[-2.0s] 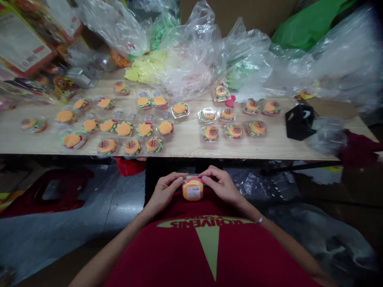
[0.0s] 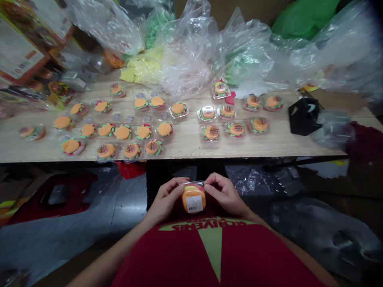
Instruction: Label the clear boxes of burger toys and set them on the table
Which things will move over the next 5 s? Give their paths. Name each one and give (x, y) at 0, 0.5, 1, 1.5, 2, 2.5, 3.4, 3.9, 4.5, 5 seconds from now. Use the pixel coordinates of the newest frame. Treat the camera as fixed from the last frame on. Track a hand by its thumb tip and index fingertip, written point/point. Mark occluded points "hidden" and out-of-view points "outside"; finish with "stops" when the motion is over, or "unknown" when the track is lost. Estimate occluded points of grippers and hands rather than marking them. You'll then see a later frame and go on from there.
burger toy in clear box: (194, 198) (202, 205) (205, 215) (202, 188) (216, 180) (217, 188) (214, 156) (205, 154) (201, 98) (203, 96)
left hand: (187, 184)/(190, 182) (191, 196)/(195, 197) (195, 203)/(197, 205) (191, 185)/(192, 187) (223, 184)/(222, 171) (229, 189)/(224, 181) (223, 147)/(221, 141) (212, 143)/(209, 138) (180, 147)/(180, 157) (176, 130)/(183, 134)
right hand: (203, 187)/(205, 189) (199, 192)/(198, 196) (202, 200)/(201, 206) (209, 172)/(209, 177) (234, 167)/(234, 167) unknown

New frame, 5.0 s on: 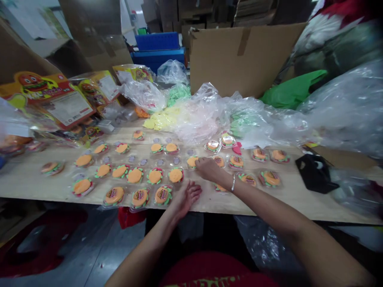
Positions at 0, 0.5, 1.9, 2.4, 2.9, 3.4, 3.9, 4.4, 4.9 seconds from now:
burger toy in clear box: (193, 162) (208, 206) (217, 269) (219, 273) (223, 261) (237, 285) outside outside outside
left hand: (191, 179)/(196, 183) (198, 192)/(205, 192) (207, 267)/(213, 247) (211, 261)/(217, 254) (220, 247)/(222, 238) (221, 268)/(219, 272) (229, 277)/(228, 283) (231, 279)/(231, 286) (232, 286)/outside
right hand: (200, 168)/(198, 167) (228, 210)/(221, 204) (229, 271)/(219, 254) (227, 259)/(223, 261) (228, 243)/(225, 241) (247, 267)/(248, 271) (251, 278)/(253, 286) (249, 280)/outside (236, 283)/outside

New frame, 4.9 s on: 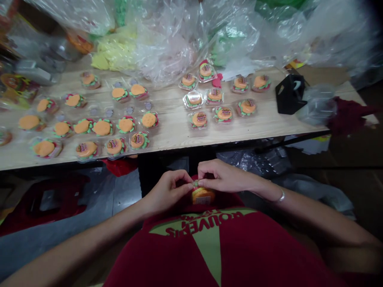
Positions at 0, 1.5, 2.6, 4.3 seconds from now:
burger toy in clear box: (202, 194) (206, 195) (205, 191) (208, 182)
left hand: (195, 186)/(193, 189) (198, 186)/(195, 187) (196, 182)/(197, 185) (198, 177)/(199, 178)

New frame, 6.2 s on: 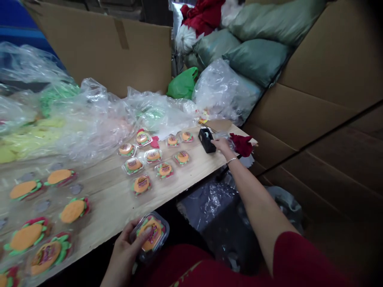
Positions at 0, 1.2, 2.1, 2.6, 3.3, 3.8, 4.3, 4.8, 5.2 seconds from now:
burger toy in clear box: (150, 234) (137, 219) (98, 201) (107, 169) stops
burger toy in clear box: (74, 210) (74, 210) (74, 210) (78, 215) outside outside outside outside outside
left hand: (155, 228)/(145, 220) (126, 220)/(121, 219) (37, 253)/(44, 241) outside outside/(83, 272) outside outside/(109, 286) outside/(117, 285) (88, 281)/(100, 261)
right hand: (212, 139)/(213, 141) (147, 227)/(153, 231) (89, 215)/(96, 218) (88, 220)/(86, 221) outside outside (132, 273)/(127, 269) (132, 276)/(136, 277) (112, 279)/(122, 279)

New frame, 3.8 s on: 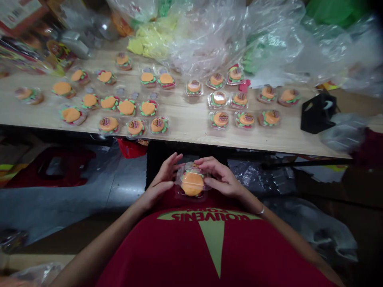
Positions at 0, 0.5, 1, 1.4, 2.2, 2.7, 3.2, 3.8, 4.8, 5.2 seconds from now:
burger toy in clear box: (192, 181) (195, 171) (197, 176) (186, 163) (199, 185) (205, 193) (196, 179) (204, 195) (215, 164) (210, 155)
left hand: (178, 182)/(181, 158) (187, 162)/(190, 160) (191, 165)/(196, 163) (191, 146)/(193, 143) (194, 172)/(199, 170) (202, 180)/(207, 181) (194, 163)/(196, 166) (194, 182)/(196, 186) (204, 146)/(208, 147) (218, 146)/(209, 145)
right hand: (205, 180)/(198, 171) (207, 163)/(203, 160) (208, 165)/(208, 167) (200, 157)/(203, 162) (200, 171)/(200, 173) (203, 179)/(206, 182) (209, 169)/(207, 168) (199, 180)/(198, 182) (214, 152)/(204, 158) (223, 151)/(220, 151)

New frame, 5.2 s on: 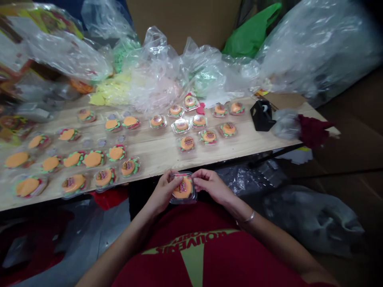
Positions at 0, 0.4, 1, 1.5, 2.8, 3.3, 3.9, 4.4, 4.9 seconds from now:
burger toy in clear box: (182, 187) (183, 173) (192, 196) (194, 193) (163, 152) (160, 137) stops
burger toy in clear box: (129, 167) (129, 167) (129, 167) (129, 167) (129, 167) (129, 167) (129, 167) (145, 172) (149, 162)
left hand: (185, 177)/(180, 177) (190, 166)/(185, 163) (201, 191)/(194, 187) (195, 189)/(194, 177) (157, 150)/(152, 147) (121, 188)/(131, 183) (110, 200)/(117, 192) (140, 176)/(140, 180) (110, 173)/(100, 170)
right hand: (192, 180)/(192, 178) (196, 177)/(198, 176) (272, 111)/(275, 115) (265, 121)/(269, 126) (166, 155)/(168, 161) (140, 205)/(131, 193) (127, 166)/(119, 166) (148, 171)/(151, 167) (112, 145)/(114, 146)

